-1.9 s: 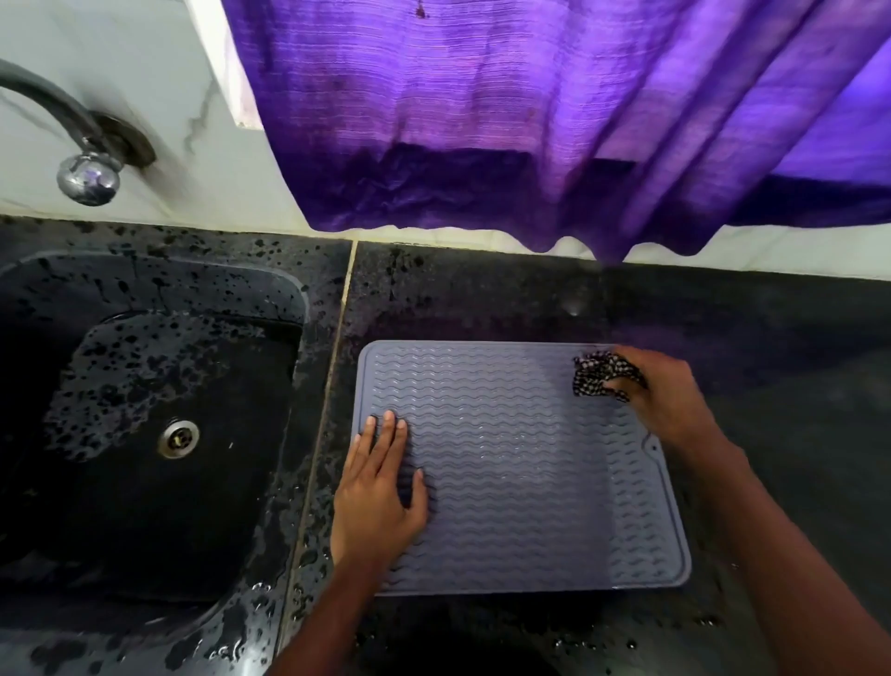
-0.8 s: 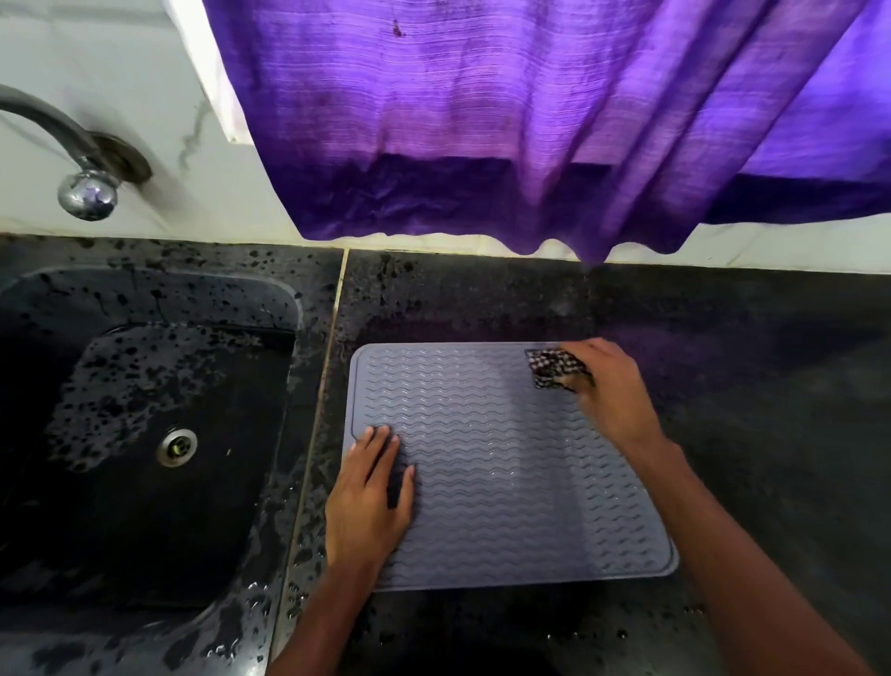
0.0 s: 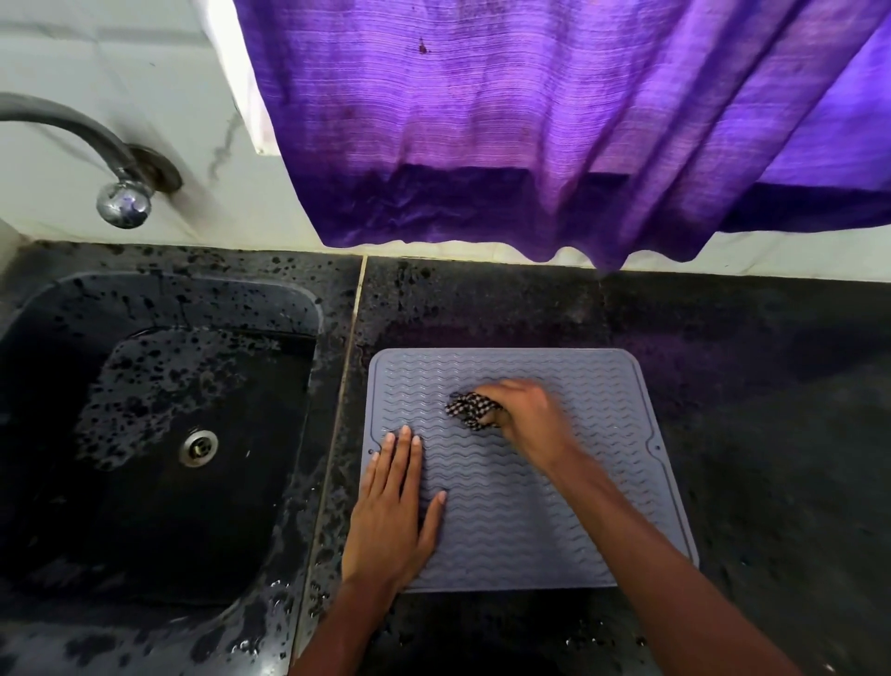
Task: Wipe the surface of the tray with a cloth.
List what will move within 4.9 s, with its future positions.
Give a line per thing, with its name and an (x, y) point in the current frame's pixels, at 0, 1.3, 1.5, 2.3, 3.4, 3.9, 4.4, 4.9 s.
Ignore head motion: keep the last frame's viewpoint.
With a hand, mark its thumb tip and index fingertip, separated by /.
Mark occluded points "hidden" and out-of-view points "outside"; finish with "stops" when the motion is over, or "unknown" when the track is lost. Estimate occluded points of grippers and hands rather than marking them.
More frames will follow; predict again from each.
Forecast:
black and white checkered cloth: (472, 408) (426, 400) (418, 408) (376, 426) (421, 438) (451, 433) (508, 428) (544, 419)
left hand: (440, 491)/(412, 440) (440, 494)/(421, 451) (439, 494)/(420, 452) (407, 488)/(408, 461) (415, 498)/(407, 466) stops
right hand: (488, 420)/(468, 396) (451, 412)/(420, 384) (446, 418)/(411, 395) (402, 435)/(372, 412) (469, 457)/(433, 422) (492, 452)/(455, 413) (538, 440)/(504, 410) (580, 441)/(543, 407)

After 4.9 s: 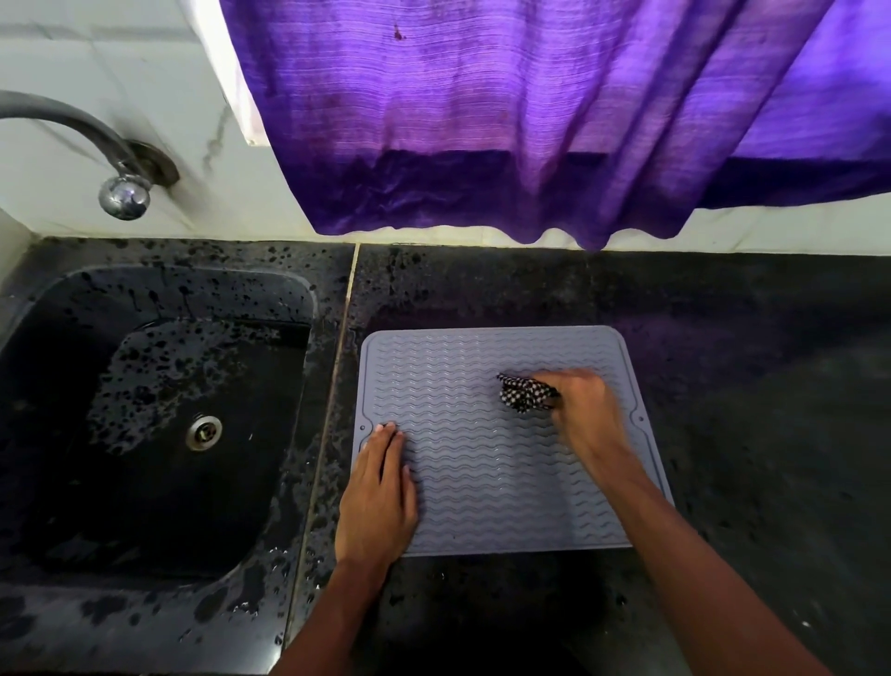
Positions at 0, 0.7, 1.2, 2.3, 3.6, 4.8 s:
black and white checkered cloth: (528, 393) (590, 392) (602, 392) (511, 404) (378, 418) (453, 426)
left hand: (406, 471)/(397, 437) (406, 471)/(396, 435) (406, 471)/(397, 437) (404, 471)/(396, 437) (385, 478)/(369, 456) (408, 455)/(397, 419)
right hand: (563, 413)/(526, 382) (620, 412)/(587, 381) (628, 409)/(600, 381) (534, 410)/(512, 396) (416, 422)/(381, 406) (485, 443)/(452, 413)

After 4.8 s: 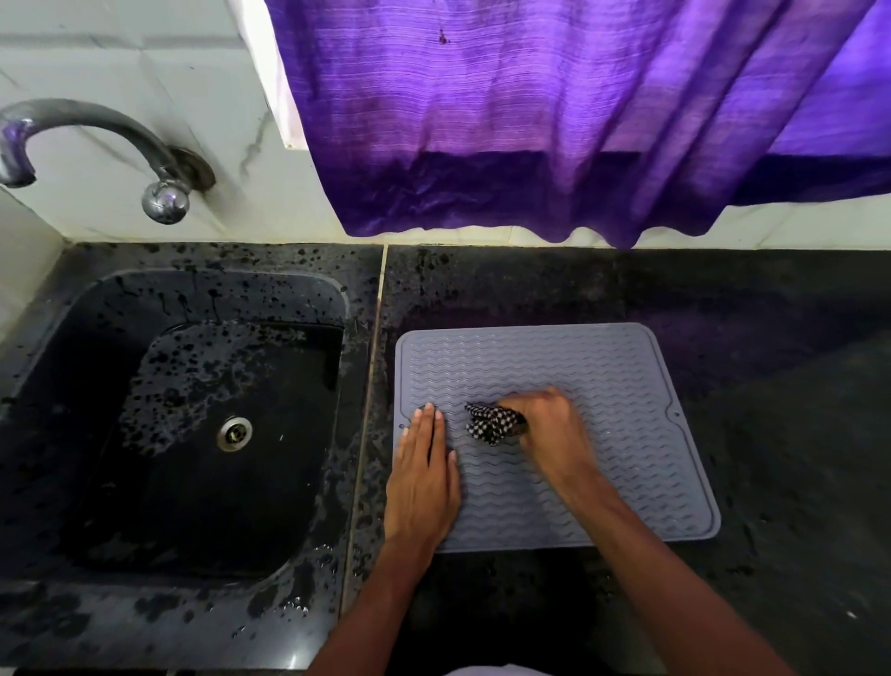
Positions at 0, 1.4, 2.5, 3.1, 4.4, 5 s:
black and white checkered cloth: (494, 422) (597, 413) (637, 423) (615, 436) (522, 438) (472, 442)
left hand: (449, 452)/(435, 417) (461, 452)/(432, 412) (463, 453)/(435, 412) (453, 450)/(437, 416) (425, 456)/(425, 423) (407, 457)/(413, 411)
right hand: (527, 439)/(492, 410) (623, 421)/(594, 395) (666, 443)/(637, 408) (651, 455)/(615, 421) (549, 455)/(521, 425) (495, 453)/(472, 424)

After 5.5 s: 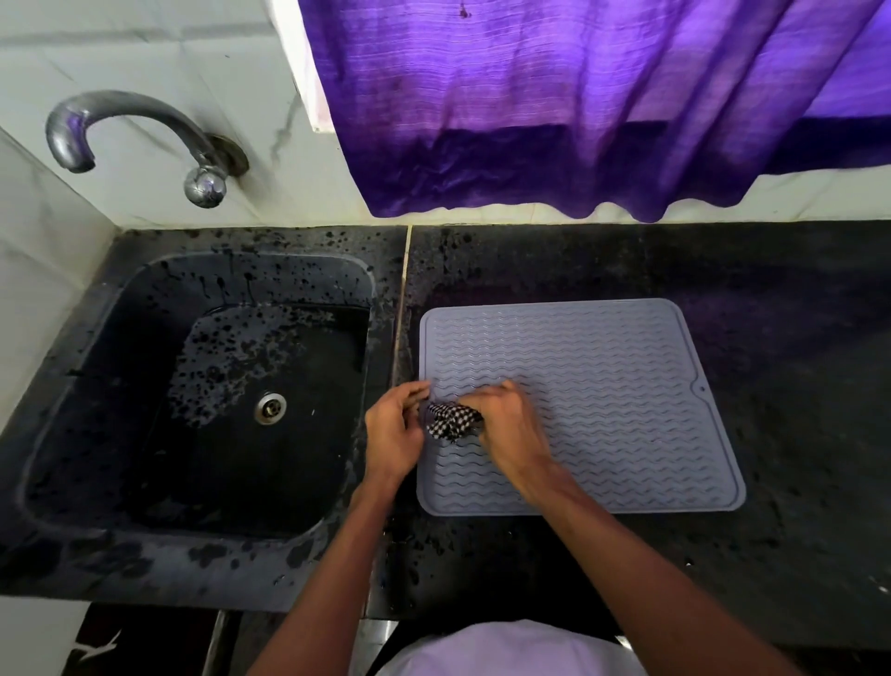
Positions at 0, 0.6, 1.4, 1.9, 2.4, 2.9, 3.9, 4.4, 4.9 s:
black and white checkered cloth: (452, 421) (430, 434) (447, 446) (489, 439) (507, 437) (532, 432) (600, 422) (636, 411) (666, 412)
left hand: (413, 412)/(421, 384) (410, 388)/(434, 375) (415, 407)/(436, 381) (447, 408)/(460, 394) (453, 424)/(450, 390) (453, 416)/(447, 387) (454, 422)/(452, 393) (486, 424)/(458, 384) (491, 426)/(460, 381)
right hand: (475, 433)/(456, 402) (458, 436)/(435, 409) (465, 438)/(446, 420) (514, 438)/(491, 422) (539, 464)/(511, 424) (566, 450)/(535, 421) (633, 439)/(599, 404) (659, 429)/(634, 399) (705, 430)/(665, 394)

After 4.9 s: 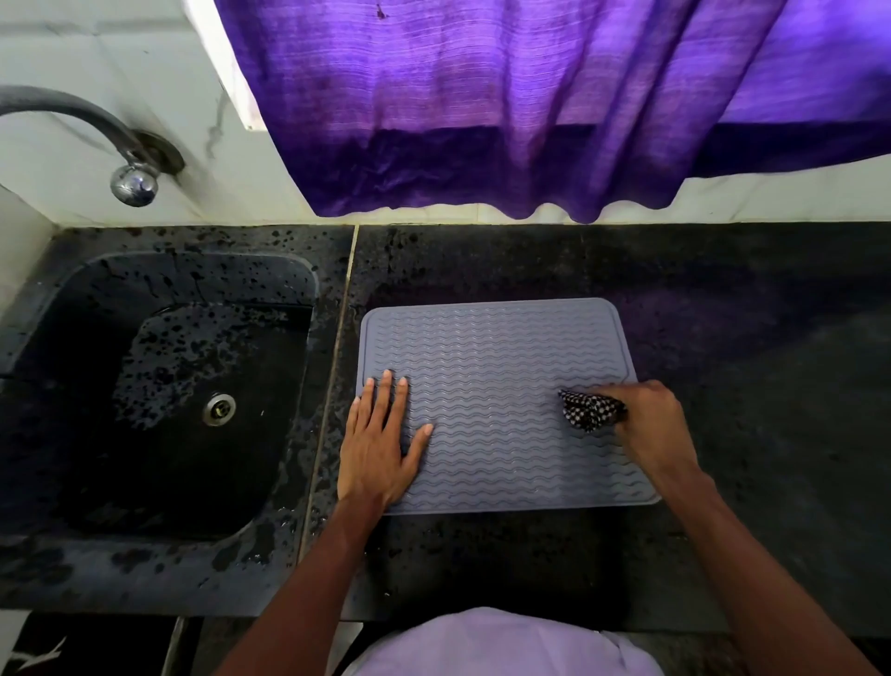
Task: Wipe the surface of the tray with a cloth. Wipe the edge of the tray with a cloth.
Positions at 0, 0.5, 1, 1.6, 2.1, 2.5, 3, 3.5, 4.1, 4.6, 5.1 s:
black and white checkered cloth: (592, 410) (607, 408) (607, 419) (570, 432) (509, 444) (485, 444) (441, 445) (414, 446) (360, 452) (373, 450) (499, 428)
left hand: (424, 426)/(396, 380) (425, 425)/(398, 385) (421, 424)/(399, 385) (401, 421)/(396, 400) (389, 423)/(395, 401) (379, 425)/(393, 401) (363, 423)/(388, 398) (355, 420)/(385, 398) (346, 417)/(383, 397) (349, 418)/(382, 400) (343, 424)/(382, 404)
right hand: (627, 427)/(591, 393) (641, 428)/(608, 391) (645, 449)/(611, 407) (611, 464)/(575, 418) (538, 467)/(511, 430) (508, 465)/(483, 434) (469, 461)/(443, 430) (440, 462)/(418, 424) (390, 463)/(366, 431) (408, 448)/(384, 433) (519, 439)/(502, 415)

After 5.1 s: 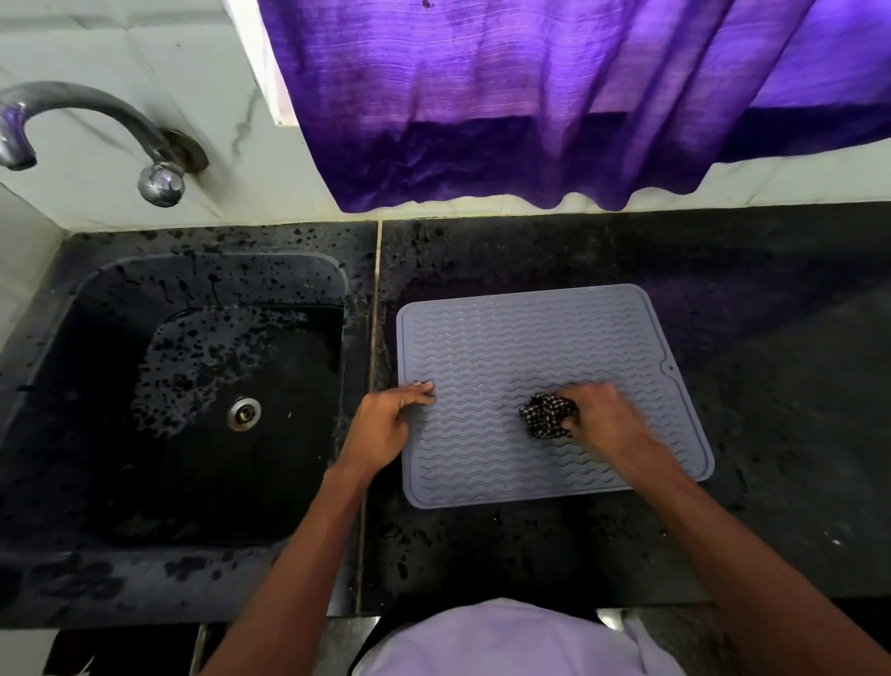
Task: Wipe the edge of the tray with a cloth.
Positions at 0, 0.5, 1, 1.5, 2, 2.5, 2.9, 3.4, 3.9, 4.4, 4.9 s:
black and white checkered cloth: (547, 415) (551, 416) (651, 402) (603, 412) (688, 397) (655, 422) (587, 431) (494, 444) (564, 434) (474, 444) (478, 435)
left hand: (388, 420)/(427, 397) (440, 410)/(436, 395) (438, 413)/(434, 393) (441, 413)/(436, 394) (440, 411)/(438, 395) (454, 421)/(451, 402) (445, 418)/(450, 404) (432, 409)/(450, 399) (421, 405)/(447, 400) (400, 395)/(438, 395) (398, 385)/(431, 385)
right hand: (569, 425)/(549, 402) (573, 425)/(545, 396) (678, 410)/(659, 387) (630, 423)/(596, 391) (718, 414)/(689, 382) (700, 457)/(649, 407) (622, 459)/(578, 416) (517, 453)/(481, 424) (605, 461)/(554, 417) (508, 464)/(465, 424) (511, 464)/(466, 414)

